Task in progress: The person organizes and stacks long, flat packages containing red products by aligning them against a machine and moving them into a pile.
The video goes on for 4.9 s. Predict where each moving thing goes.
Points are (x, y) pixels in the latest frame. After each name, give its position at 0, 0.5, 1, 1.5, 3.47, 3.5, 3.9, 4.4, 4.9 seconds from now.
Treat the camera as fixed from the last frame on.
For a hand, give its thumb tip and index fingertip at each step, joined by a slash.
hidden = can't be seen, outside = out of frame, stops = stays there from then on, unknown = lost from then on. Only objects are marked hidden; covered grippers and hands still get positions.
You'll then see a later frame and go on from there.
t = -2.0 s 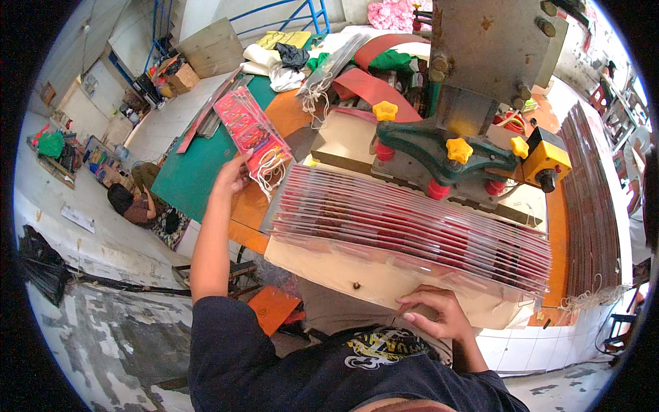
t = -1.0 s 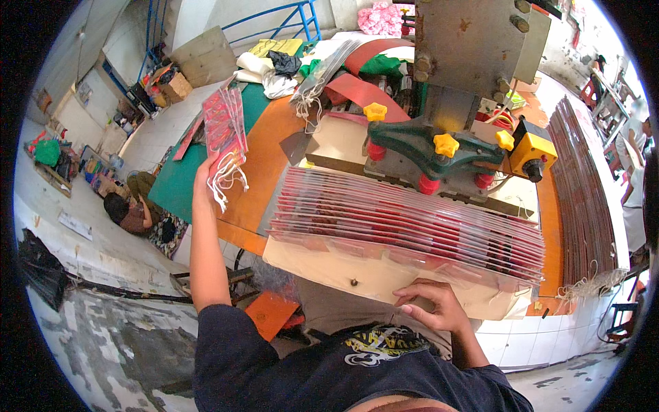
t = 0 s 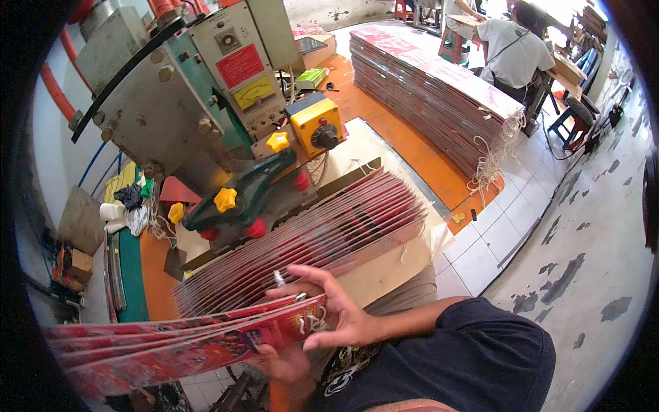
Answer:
small bundle of long red packages with white strings: (196, 346) (223, 358) (256, 296) (307, 302) hidden hidden hidden hidden hidden
large stack of long red plastic-wrapped packages: (304, 242) (304, 242) (304, 242) (304, 242) (312, 264) stops
left hand: (258, 347)/(238, 316) (309, 337)/(285, 315) (358, 341)/(357, 319) (285, 338)/(285, 326) (170, 345)/(187, 321) (169, 343)/(187, 319) (163, 324)/(184, 303) (163, 323)/(179, 301) (165, 333)/(177, 310)
right hand: (310, 348)/(290, 268) (335, 321)/(328, 292) (420, 254)/(420, 212) (441, 242)/(441, 221) (430, 201)/(414, 171) (431, 199)/(414, 170) (422, 192)/(403, 175) (410, 192)/(395, 171) (419, 204)/(402, 179)

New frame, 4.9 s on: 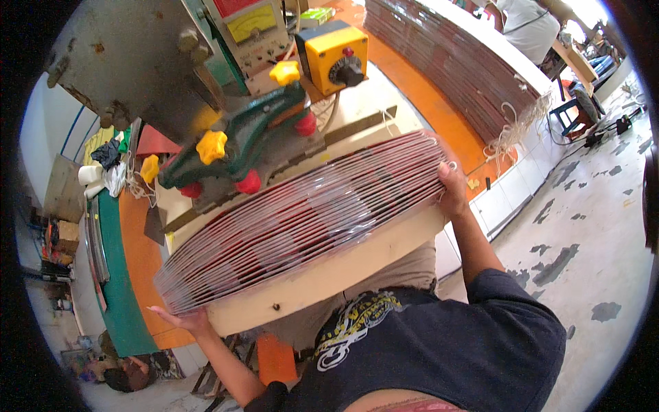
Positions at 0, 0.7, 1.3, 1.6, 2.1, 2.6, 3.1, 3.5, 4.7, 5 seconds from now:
large stack of long red plastic-wrapped packages: (306, 219) (300, 223) (298, 232) (293, 234) (289, 222) (297, 226) (293, 222) (292, 223) (303, 213) (305, 212)
left hand: (151, 310)/(161, 279) (150, 323)/(161, 275) (154, 308)/(166, 278) (147, 310)/(160, 285) (149, 311)/(163, 281) (144, 348)/(127, 312) (289, 278)/(224, 226) (286, 275)/(227, 227) (277, 264)/(227, 222) (276, 268)/(225, 225)
right hand: (444, 166)/(420, 134) (449, 206)/(430, 137) (427, 209)/(423, 153) (425, 216)/(426, 142) (423, 212)/(418, 126) (433, 204)/(438, 146) (414, 191)/(444, 61) (373, 247)/(363, 150) (492, 125)/(433, 102) (467, 133)/(399, 127)

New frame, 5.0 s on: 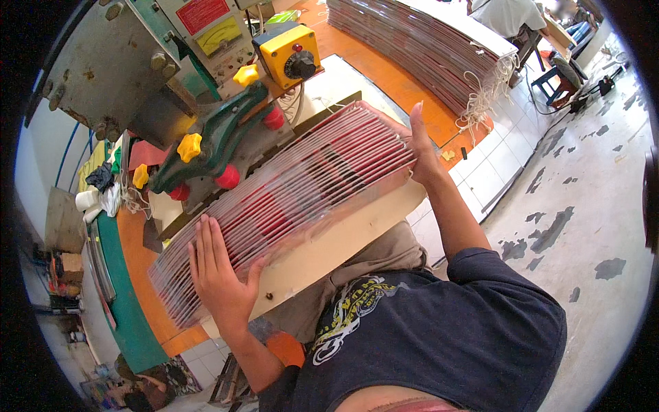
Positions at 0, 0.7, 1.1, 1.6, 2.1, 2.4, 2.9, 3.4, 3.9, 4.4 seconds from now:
large stack of long red plastic-wrapped packages: (285, 201) (278, 205) (275, 205) (272, 212) (264, 211) (263, 209) (275, 207) (283, 200) (275, 198) (273, 198)
right hand: (427, 104)/(365, 110) (412, 105)/(359, 114) (410, 114)/(362, 114) (410, 114)/(367, 114) (413, 109)/(377, 108) (413, 108)/(375, 109) (410, 110)/(371, 109) (406, 114)/(360, 115) stops

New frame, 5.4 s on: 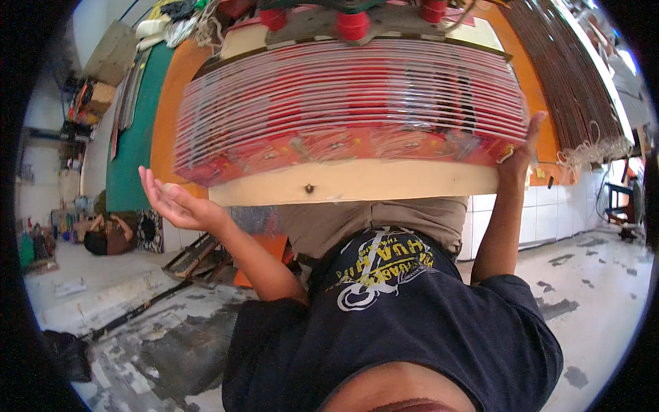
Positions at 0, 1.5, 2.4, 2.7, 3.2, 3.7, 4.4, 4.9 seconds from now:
large stack of long red plastic-wrapped packages: (345, 105) (358, 93) stops
left hand: (170, 183)/(148, 167) (180, 156)/(180, 149) (181, 155)/(178, 146) (185, 156)/(181, 144) (184, 155)/(187, 141) stops
right hand: (545, 117)/(512, 92) (565, 145)/(560, 136) (548, 181)/(552, 179) (553, 165)/(557, 163) (513, 59)/(509, 50) (519, 61)/(512, 54) (516, 60)/(520, 56) (515, 58)/(518, 59)

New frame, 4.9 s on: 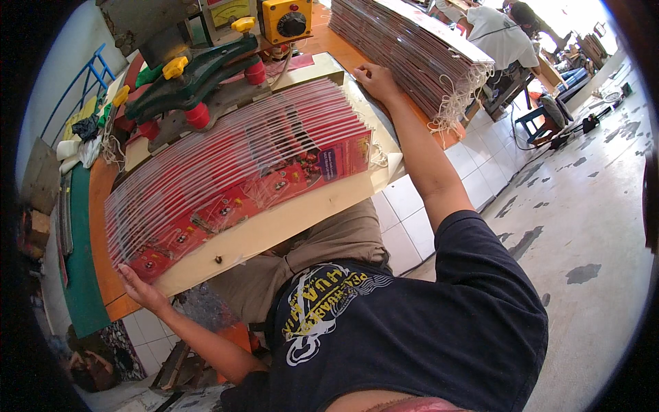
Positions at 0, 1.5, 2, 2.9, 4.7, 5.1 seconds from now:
right hand: (355, 70)/(360, 70) (367, 70)/(362, 70) stops

